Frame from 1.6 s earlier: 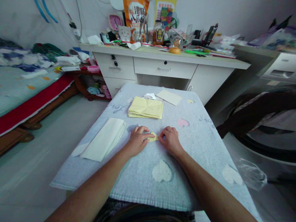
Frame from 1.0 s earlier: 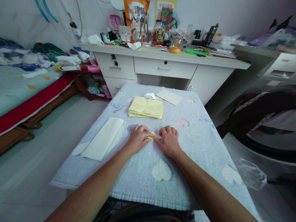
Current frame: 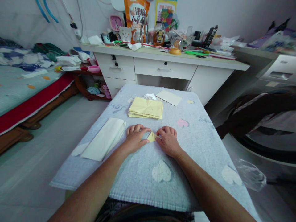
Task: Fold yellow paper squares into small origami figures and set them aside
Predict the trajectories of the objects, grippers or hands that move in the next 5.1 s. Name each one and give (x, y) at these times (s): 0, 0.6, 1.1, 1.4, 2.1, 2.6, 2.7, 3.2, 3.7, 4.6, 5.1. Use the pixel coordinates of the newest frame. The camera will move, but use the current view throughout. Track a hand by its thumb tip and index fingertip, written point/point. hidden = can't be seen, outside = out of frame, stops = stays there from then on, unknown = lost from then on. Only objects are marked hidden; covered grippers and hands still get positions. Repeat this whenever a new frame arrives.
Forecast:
left hand: (147, 141)/(151, 131) (147, 146)/(151, 132) (151, 139)/(153, 129) (153, 137)/(154, 133) (153, 137)/(156, 132) (154, 138)/(155, 129) (154, 138)/(154, 129) (155, 144)/(154, 133) (155, 144)/(155, 133) (152, 135)/(152, 133) (156, 139)/(154, 135)
right hand: (157, 138)/(157, 135) (159, 138)/(159, 136) (162, 134)/(163, 133) (158, 137)/(158, 138) (153, 142)/(153, 139) (154, 143)/(153, 136) (154, 142)/(153, 136) (159, 143)/(156, 136) (159, 141)/(158, 138) (160, 142)/(154, 137) (157, 139)/(158, 139)

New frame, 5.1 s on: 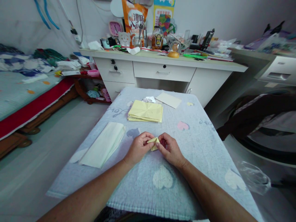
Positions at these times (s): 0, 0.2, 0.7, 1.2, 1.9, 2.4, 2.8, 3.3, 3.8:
left hand: (156, 143)/(154, 139) (156, 143)/(155, 141) (157, 147)/(155, 148) (159, 149)/(153, 152) (156, 142)/(154, 145) (156, 143)/(154, 142) (152, 145)/(155, 145) (151, 150)/(154, 146) (153, 146)/(154, 147)
right hand: (157, 143)/(158, 143) (157, 142)/(159, 144) (157, 142)/(159, 146) (156, 143)/(158, 145) (158, 140)/(159, 146) (158, 140)/(159, 146) (160, 144)/(158, 142) (160, 151)/(157, 145) (158, 149)/(156, 146)

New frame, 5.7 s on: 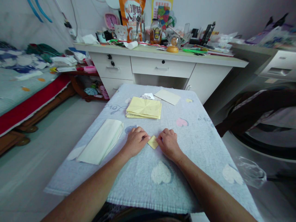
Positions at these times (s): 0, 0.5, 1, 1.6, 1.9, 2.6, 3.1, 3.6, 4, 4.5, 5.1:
left hand: (149, 137)/(148, 140) (149, 141)/(148, 141) (149, 142)/(150, 140) (151, 142)/(152, 143) (150, 142)/(151, 144) (149, 140)/(149, 142) (149, 139)/(148, 141) (147, 137)/(149, 137) (150, 138)/(155, 138) (150, 139)/(154, 139) (150, 140)/(155, 135)
right hand: (157, 139)/(159, 141) (157, 138)/(159, 141) (156, 143)/(157, 140) (155, 142)/(154, 142) (153, 143)/(152, 142) (155, 141)/(153, 138) (156, 139)/(158, 141) (156, 139)/(159, 141) (155, 138)/(159, 139) (158, 140)/(160, 136) (155, 142)/(157, 139)

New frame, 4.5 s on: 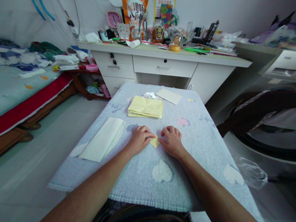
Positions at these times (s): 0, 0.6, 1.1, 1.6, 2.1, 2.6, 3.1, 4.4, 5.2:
small folded yellow paper: (155, 142) (154, 141) (157, 135) (156, 139) stops
left hand: (151, 138)/(155, 138) (152, 139)/(157, 134) (155, 137)/(152, 135) (151, 139)/(152, 142) (152, 144)/(153, 145) (152, 142)/(151, 144) (152, 141)/(151, 144) (151, 140)/(149, 140) (150, 141)/(150, 140)
right hand: (159, 139)/(162, 135) (157, 141)/(159, 138) (156, 138)/(158, 135) (161, 140)/(157, 139) (159, 144)/(157, 144) (158, 142)/(159, 142) (159, 142)/(160, 142) (158, 139)/(160, 139) (159, 140)/(161, 140)

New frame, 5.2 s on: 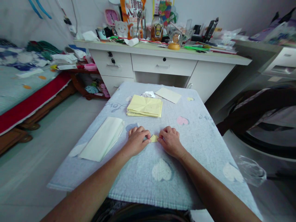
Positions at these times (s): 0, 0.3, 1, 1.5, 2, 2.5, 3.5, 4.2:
small folded yellow paper: (154, 139) (154, 139) (153, 139) (155, 133) (157, 133) (157, 133) (158, 134) (156, 135)
left hand: (149, 140)/(150, 139) (149, 141)/(152, 138) (154, 143)/(155, 138) (151, 134)/(154, 133) (155, 141)/(158, 135) (156, 140)/(156, 134) (155, 138)/(156, 134) (156, 138)/(155, 132)

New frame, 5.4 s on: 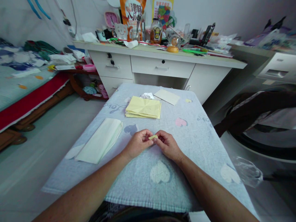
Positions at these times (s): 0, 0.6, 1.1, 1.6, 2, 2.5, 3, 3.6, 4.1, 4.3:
left hand: (156, 141)/(153, 138) (157, 143)/(153, 143) (152, 139)/(153, 138) (149, 141)/(151, 142) (151, 143)/(152, 143) (151, 143)/(150, 144) (150, 142)/(150, 144) stops
right hand: (153, 139)/(155, 141) (153, 139)/(155, 142) (158, 141)/(158, 137) (153, 144)/(152, 140) (151, 145)/(151, 141) (152, 144)/(151, 143) (153, 144)/(152, 143) (154, 145)/(154, 142) (155, 142)/(155, 141) (154, 141)/(154, 141)

